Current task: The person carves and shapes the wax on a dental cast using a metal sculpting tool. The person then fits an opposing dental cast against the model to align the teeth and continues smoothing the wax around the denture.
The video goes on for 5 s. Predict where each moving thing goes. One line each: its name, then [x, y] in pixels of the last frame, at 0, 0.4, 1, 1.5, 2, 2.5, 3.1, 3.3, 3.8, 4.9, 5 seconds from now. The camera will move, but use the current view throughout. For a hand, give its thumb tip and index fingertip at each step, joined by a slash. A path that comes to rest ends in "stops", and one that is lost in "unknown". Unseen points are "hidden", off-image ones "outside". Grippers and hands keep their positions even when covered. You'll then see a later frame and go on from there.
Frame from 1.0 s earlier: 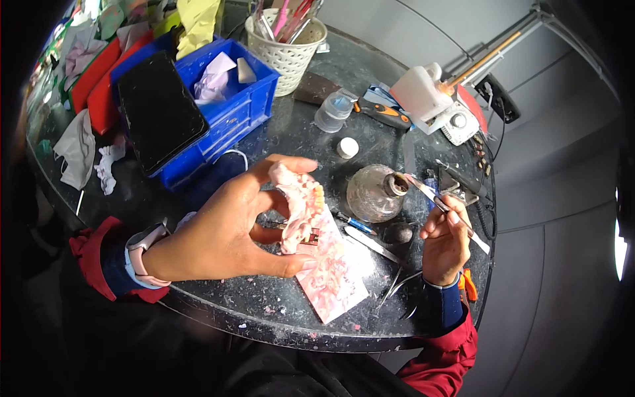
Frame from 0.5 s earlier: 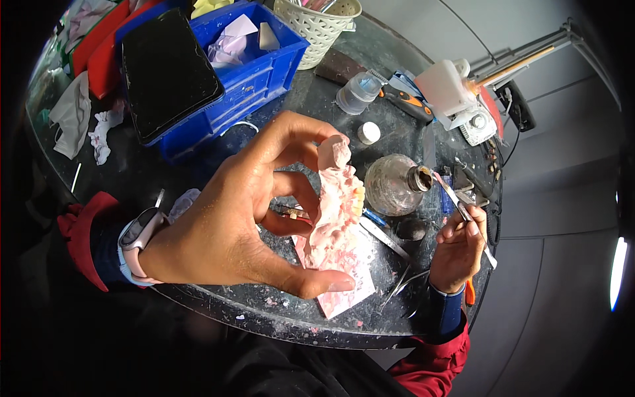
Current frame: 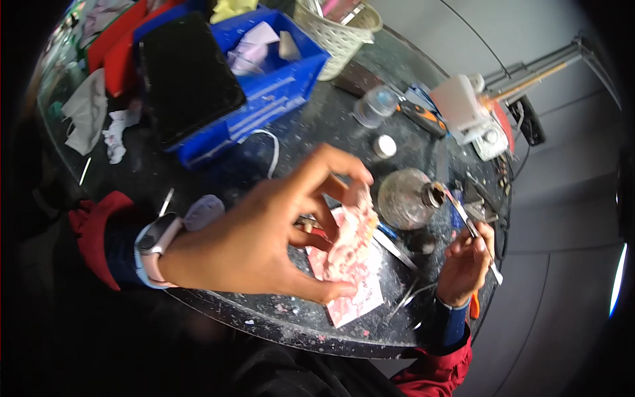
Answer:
pink dental cast with wax denture: [353, 233] [346, 268] [338, 283] [338, 272] [350, 267] [322, 261] [322, 261] [322, 261] [322, 261] [359, 270] [367, 276]
metal wax sculpting knife: [473, 231] [473, 230] [472, 232] [468, 228] [470, 232] [470, 231] [478, 233] [481, 231] [475, 241] [468, 265] [455, 283]
left hand: [341, 294]/[362, 182] [331, 307]/[364, 239] [314, 309]/[378, 251] [323, 314]/[353, 254] [335, 306]/[365, 231] [287, 219]/[294, 112] [63, 39]/outside [72, 72]/[143, 6] [59, 110]/[114, 23] [329, 301]/[364, 222] [339, 316]/[368, 221]
right hand: [483, 242]/[475, 223] [485, 241]/[479, 223] [481, 234]/[474, 216] [475, 237]/[470, 219] [479, 242]/[473, 223] [477, 236]/[471, 220] [487, 243]/[479, 228] [492, 241]/[483, 223] [485, 249]/[475, 233] [479, 273]/[467, 259] [464, 289]/[454, 278]

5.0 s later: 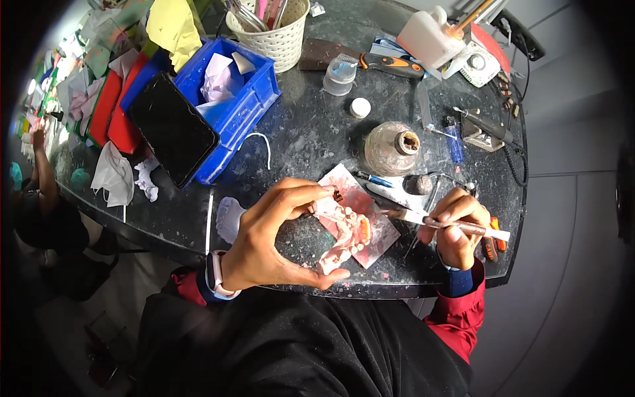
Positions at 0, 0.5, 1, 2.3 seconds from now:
metal wax sculpting knife: [444, 223] [431, 241] [435, 249] hidden
right hand: [453, 229]/[444, 218] [422, 247]/[418, 236] [424, 255]/[420, 244] unknown

